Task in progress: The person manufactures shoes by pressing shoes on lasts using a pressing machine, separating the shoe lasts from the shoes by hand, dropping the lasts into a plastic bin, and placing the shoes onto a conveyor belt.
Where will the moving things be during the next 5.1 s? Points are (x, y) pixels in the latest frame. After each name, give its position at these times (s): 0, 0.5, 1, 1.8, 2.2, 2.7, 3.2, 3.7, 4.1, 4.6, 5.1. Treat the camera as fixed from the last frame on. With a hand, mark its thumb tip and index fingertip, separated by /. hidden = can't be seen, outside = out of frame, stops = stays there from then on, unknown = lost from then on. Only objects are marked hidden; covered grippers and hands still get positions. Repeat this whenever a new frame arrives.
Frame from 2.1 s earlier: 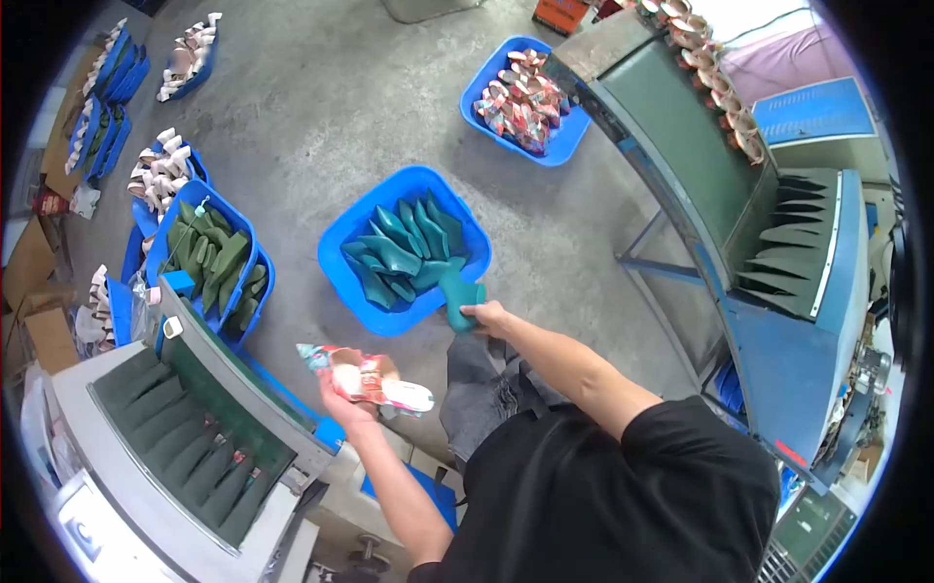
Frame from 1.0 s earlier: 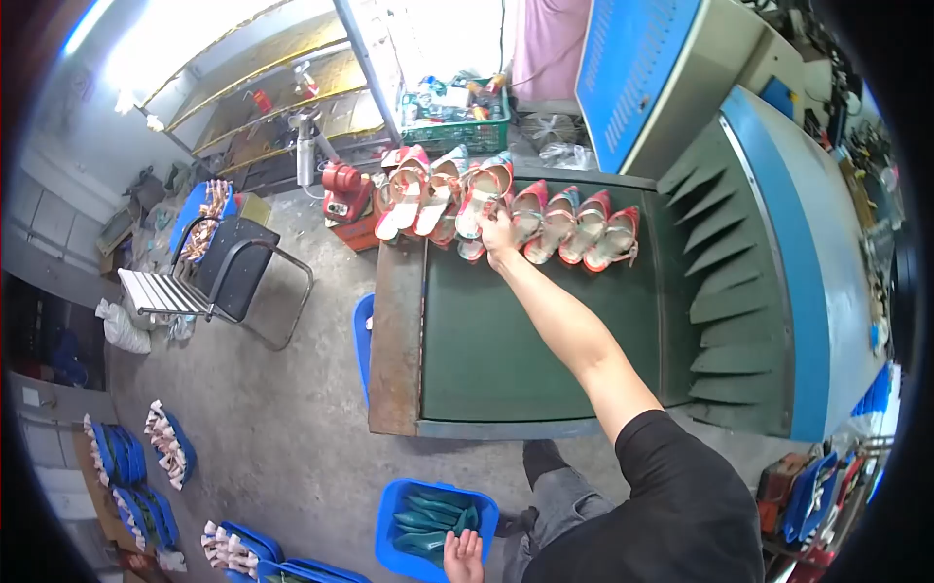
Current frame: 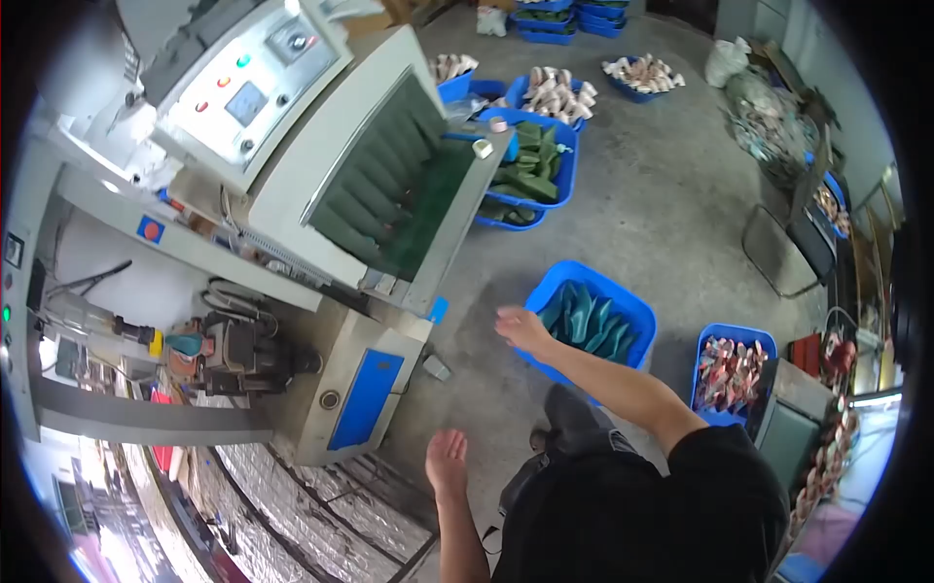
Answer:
floral slingback shoe: (169, 345) (169, 345) (168, 344) (170, 408) (176, 424) (188, 373) (317, 356) (530, 344) (569, 339) (542, 291) (688, 366)
teal shoe last: (187, 345) (187, 345) (184, 342) (184, 428) (198, 445) (233, 367) (378, 379) (533, 384) (556, 375) (602, 338) hidden
floral slingback shoe: hidden (349, 236) (362, 239) (167, 356) (170, 356) (165, 345) stops
teal shoe last: hidden (362, 238) (369, 229) (178, 345) stops
left hand: (442, 438)/(446, 428) (303, 392)/(302, 394) (185, 326)/(175, 335) (170, 434)/(171, 425) (181, 455)/(181, 442) (174, 400)/(175, 391) (269, 344)/(298, 316) (515, 311)/(542, 310) (564, 307)/(570, 315) (551, 253)/(557, 266) (691, 324)/(691, 344)
right hand: (496, 329)/(494, 317) (354, 220)/(356, 216) (363, 225)/(370, 218) (176, 348)/(170, 334) (180, 351)/(171, 333) (202, 383)/(206, 366) (360, 403)/(357, 369) (552, 415)/(556, 385) (579, 387)/(582, 389) (582, 365)/(581, 367) (690, 394)/(685, 389)

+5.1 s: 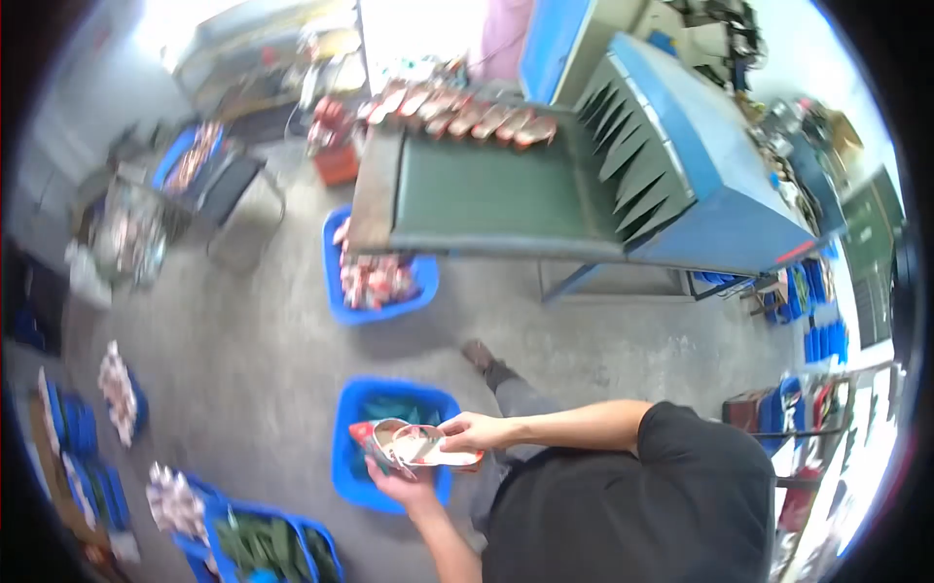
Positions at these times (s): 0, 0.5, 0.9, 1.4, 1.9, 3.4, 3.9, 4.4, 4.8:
floral slingback shoe: (413, 443) (480, 105) (476, 105) hidden hidden hidden hidden hidden hidden
teal shoe last: hidden hidden hidden hidden hidden outside hidden outside (486, 542)
left hand: (369, 457)/(385, 433) (417, 367)/(419, 372) (444, 391)/(446, 394) (556, 541)/(543, 541) outside outside unknown
right hand: (445, 439)/(440, 440) (474, 110)/(476, 106) (471, 123)/(471, 119) (467, 540)/(448, 543) outside unknown

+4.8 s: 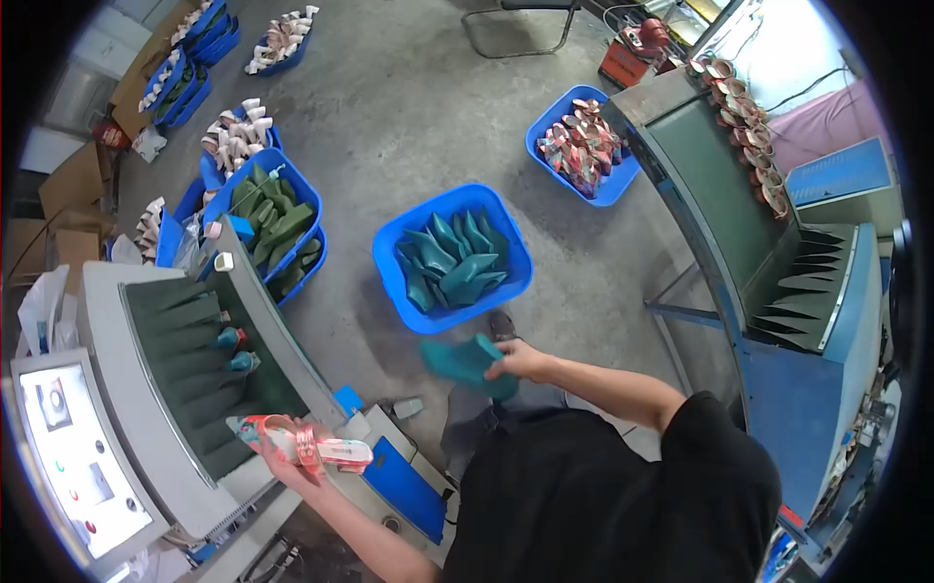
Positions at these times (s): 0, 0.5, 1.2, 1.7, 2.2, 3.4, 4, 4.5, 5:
floral slingback shoe: (302, 443) (352, 351) (718, 185) (770, 163) stops
teal shoe last: (470, 364) (452, 249) hidden hidden hidden hidden hidden hidden hidden
floral slingback shoe: (239, 364) (239, 364) (239, 364) (239, 364) (239, 364) (241, 380) outside outside outside
teal shoe last: (245, 361) (245, 361) (245, 361) (245, 361) (245, 361) (236, 367) (275, 562) outside outside
left hand: (265, 436)/(270, 420) (321, 327)/(326, 319) (523, 195)/(519, 195) (578, 223)/(566, 228) (585, 300)/(591, 303) outside outside outside outside
right hand: (488, 374)/(481, 362) (461, 309)/(461, 307) (719, 200)/(716, 194) (770, 162)/(773, 162) (687, 175)/(688, 169) (233, 376)/(231, 365) (269, 573)/(256, 558) outside outside

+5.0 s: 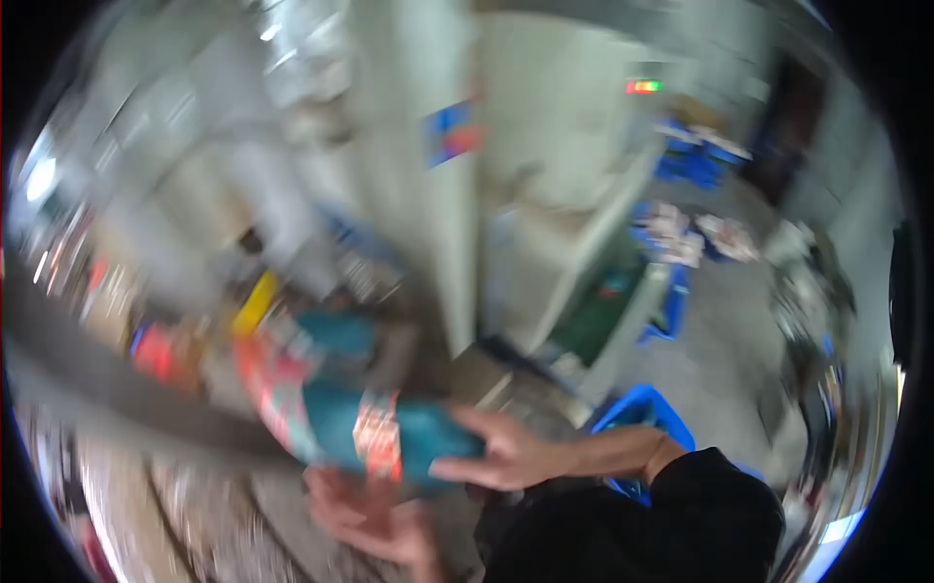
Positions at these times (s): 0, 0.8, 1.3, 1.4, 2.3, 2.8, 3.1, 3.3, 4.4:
floral slingback shoe: (324, 412) (638, 441) (607, 437) (611, 437) hidden hidden hidden hidden hidden
teal shoe last: (382, 433) (696, 474) (668, 477) (672, 464) hidden hidden hidden hidden hidden
left hand: (389, 497)/(319, 478) (686, 420)/(680, 420) (696, 416)/(679, 412) (695, 413)/(679, 412) (756, 485)/(748, 485) (751, 510)/(740, 506) (735, 519)/(727, 514) (699, 524)/(693, 515) unknown
right hand: (442, 479)/(420, 414) (710, 500)/(708, 481) (659, 481)/(654, 483) (652, 476)/(646, 477) unknown

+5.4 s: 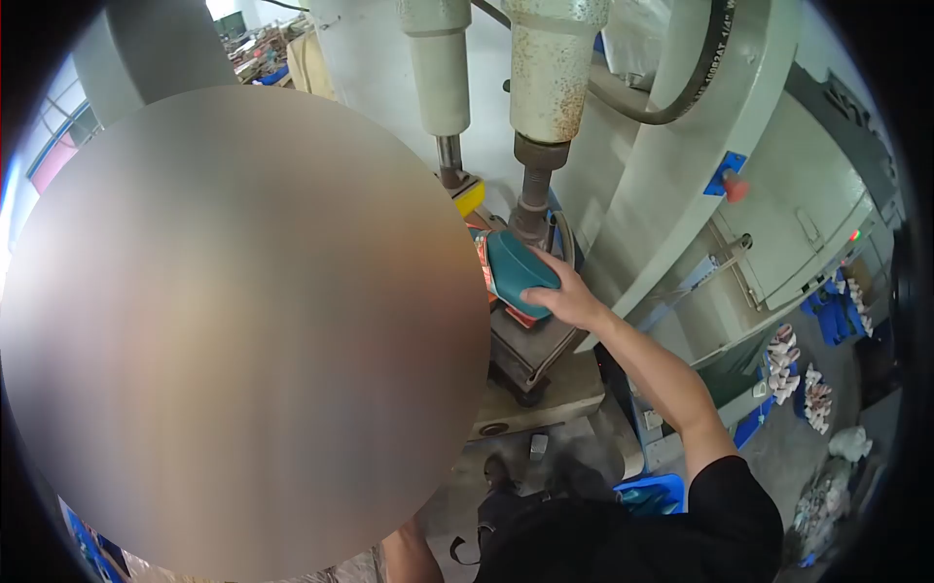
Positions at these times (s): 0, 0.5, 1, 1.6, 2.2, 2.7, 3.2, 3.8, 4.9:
floral slingback shoe: hidden (534, 302) (768, 522) (731, 544) (749, 555) hidden hidden hidden hidden
teal shoe last: hidden (469, 390) (693, 518) outside (691, 549) hidden hidden hidden hidden
floral slingback shoe: (483, 262) (498, 248) hidden hidden hidden hidden hidden hidden hidden
teal shoe last: (517, 273) (538, 270) hidden hidden hidden hidden hidden hidden hidden
left hand: (383, 474)/(373, 419) (483, 464)/(418, 417) (699, 489)/(700, 466) (739, 506)/(733, 497) (735, 512)/(724, 515) outside outside outside unknown
right hand: (527, 295)/(518, 249) (528, 427)/(553, 332) (627, 524)/(637, 490) outside (658, 561)/(652, 557) outside unknown

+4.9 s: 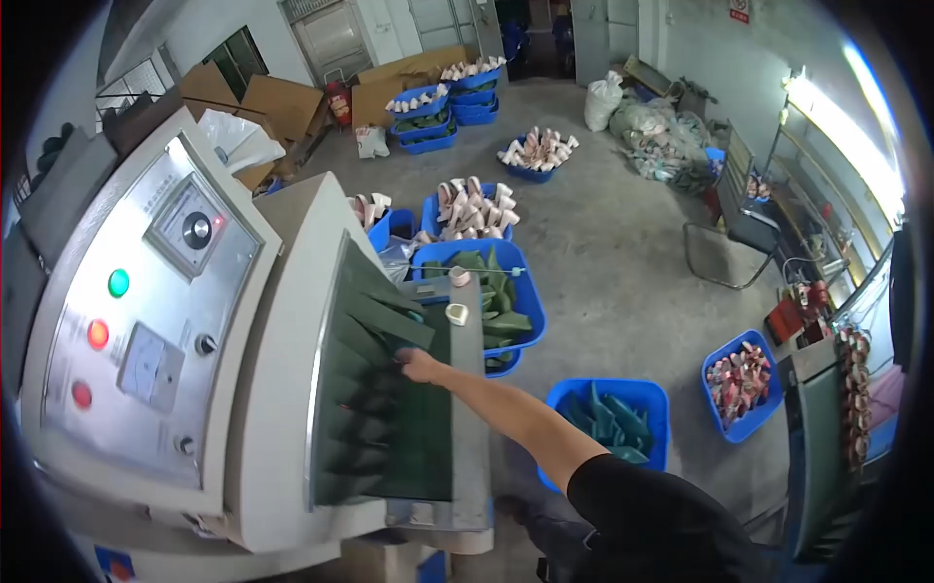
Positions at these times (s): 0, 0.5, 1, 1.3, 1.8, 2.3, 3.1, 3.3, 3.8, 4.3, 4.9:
floral slingback shoe: hidden hidden hidden hidden hidden hidden outside outside (585, 531) (583, 521) (825, 402)
teal shoe last: hidden hidden hidden hidden hidden hidden outside outside (664, 556) (646, 458) hidden

